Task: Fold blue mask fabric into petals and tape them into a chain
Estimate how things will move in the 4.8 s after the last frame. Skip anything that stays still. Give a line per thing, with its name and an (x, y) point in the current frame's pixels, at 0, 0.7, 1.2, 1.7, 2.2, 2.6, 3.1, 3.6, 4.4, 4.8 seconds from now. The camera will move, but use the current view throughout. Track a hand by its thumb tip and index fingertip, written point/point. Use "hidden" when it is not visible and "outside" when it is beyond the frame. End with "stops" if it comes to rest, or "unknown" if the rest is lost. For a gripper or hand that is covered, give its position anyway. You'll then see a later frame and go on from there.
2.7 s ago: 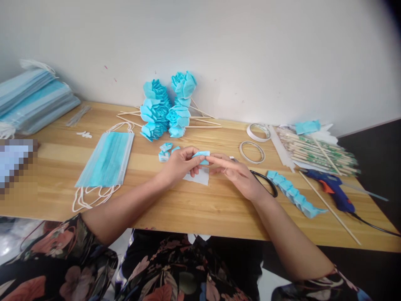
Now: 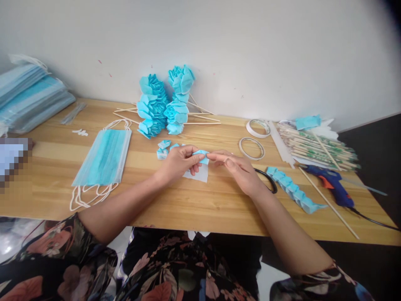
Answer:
blue fabric petal: (202, 156) (201, 153) (200, 152) (202, 153) (201, 155) (201, 155) (199, 152) (198, 153) (196, 151) (198, 148)
small white tape piece: hidden (227, 147) (207, 139) hidden hidden hidden (211, 143) hidden hidden hidden
left hand: (207, 156)/(200, 161) (204, 152)/(199, 157) (205, 150)/(200, 155) (205, 146)/(201, 156) (205, 152)/(199, 157) (206, 154)/(199, 158) (201, 153)/(196, 156) (201, 153)/(197, 156) (200, 150)/(196, 155) (199, 149)/(195, 154)
right hand: (224, 160)/(208, 156) (229, 148)/(217, 148) (207, 140)/(201, 141) (206, 145)/(206, 138) (205, 147)/(207, 139) (209, 144)/(208, 138) (213, 146)/(211, 147) (209, 152)/(202, 153) (207, 153)/(197, 152) (235, 186)/(215, 186)

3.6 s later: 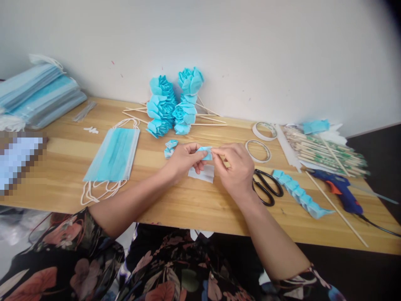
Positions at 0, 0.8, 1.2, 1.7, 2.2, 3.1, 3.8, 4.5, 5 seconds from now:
blue fabric petal: (206, 153) (204, 152) (205, 149) (208, 155) (217, 170) (213, 153) stops
small white tape piece: hidden hidden (238, 157) (238, 157) (238, 157) hidden hidden hidden (242, 149)
left hand: (208, 153)/(204, 157) (208, 150)/(203, 155) (206, 150)/(202, 155) (208, 152)/(204, 160) (217, 169)/(212, 174) (212, 157)/(206, 162) (213, 160)/(201, 167) (212, 157)/(201, 164) (212, 158)/(203, 167)
right hand: (217, 152)/(210, 154) (215, 154)/(205, 153) (246, 186)/(226, 186) unknown

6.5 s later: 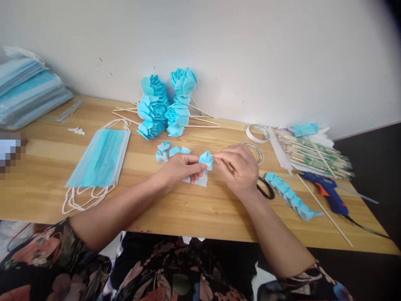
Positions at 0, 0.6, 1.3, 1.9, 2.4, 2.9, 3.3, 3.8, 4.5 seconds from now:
left hand: (208, 166)/(201, 175) (209, 164)/(201, 173) (206, 161)/(201, 170) (207, 161)/(199, 171) (205, 159)/(201, 165) (205, 160)/(200, 168) (200, 154)/(195, 163) (203, 159)/(199, 167) (202, 157)/(198, 166)
right hand: (218, 157)/(213, 158) (215, 158)/(208, 158) (219, 160)/(209, 152) (213, 160)/(212, 153) (210, 162)/(206, 159) (207, 162)/(207, 165) (212, 161)/(211, 164) stops

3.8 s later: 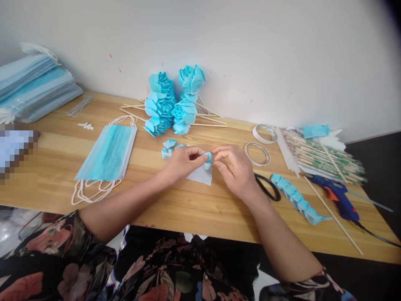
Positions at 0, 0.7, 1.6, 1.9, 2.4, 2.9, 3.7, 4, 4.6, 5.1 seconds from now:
blue fabric petal: (207, 160) (207, 160) (208, 157) (208, 158) (214, 159) (212, 154) (216, 158) (218, 162) (218, 163) (212, 156)
left hand: (209, 157)/(205, 165) (209, 155)/(204, 164) (213, 161)/(207, 165) (212, 161)/(199, 166) (213, 160)/(206, 166) (211, 157)/(203, 162) (210, 160)/(205, 165) (211, 164)/(205, 168) (211, 166)/(206, 169) (214, 159)/(203, 165)
right hand: (216, 159)/(216, 163) (216, 160)/(217, 164) (216, 159)/(216, 160) (218, 158)/(219, 148) (219, 156)/(220, 144) (213, 160)/(213, 141) (222, 152)/(218, 142) (223, 155)/(214, 142) (225, 149)/(217, 142) (213, 160)/(212, 143)

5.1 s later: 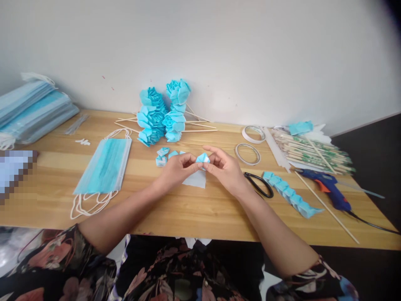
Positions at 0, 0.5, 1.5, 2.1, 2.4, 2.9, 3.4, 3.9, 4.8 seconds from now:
blue fabric petal: (202, 160) (203, 163) (200, 160) (188, 142) (179, 139) (172, 159) hidden hidden hidden
white fabric rectangle: (195, 179) (195, 179) (195, 179) (195, 179) (195, 179) (193, 178) (193, 171) (193, 156) (193, 156)
left hand: (203, 163)/(194, 169) (205, 166)/(193, 173) (204, 166)/(192, 173) (184, 141)/(180, 149) (173, 137)/(169, 146) (175, 145)/(169, 153) (198, 161)/(198, 163) (197, 158)/(189, 156) (199, 157)/(191, 156)
right hand: (203, 163)/(202, 148) (204, 161)/(203, 147) (209, 156)/(203, 148) (211, 154)/(206, 148) (210, 155)/(205, 152) (201, 170)/(200, 167) (202, 167)/(202, 166) (211, 160)/(208, 151) (206, 161)/(206, 163)

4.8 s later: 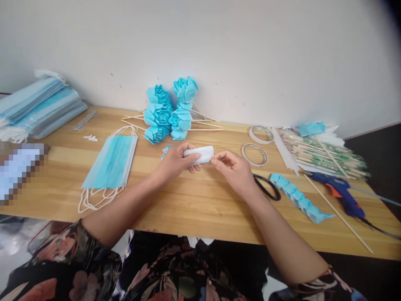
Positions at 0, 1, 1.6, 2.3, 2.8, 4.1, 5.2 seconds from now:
white fabric rectangle: (199, 155) (200, 156) (202, 160) (208, 153) (207, 153) (205, 155) (205, 156)
left hand: (206, 157)/(197, 155) (206, 163)/(203, 151) (201, 164)/(205, 150) (209, 161)/(204, 161) (206, 160)/(204, 162) (205, 160)/(204, 155) (203, 161)/(199, 169)
right hand: (212, 161)/(212, 163) (211, 161)/(213, 164) (206, 166)/(209, 147) (211, 160)/(212, 145) (212, 159)/(213, 145) (213, 159)/(212, 155) (212, 160)/(211, 155)

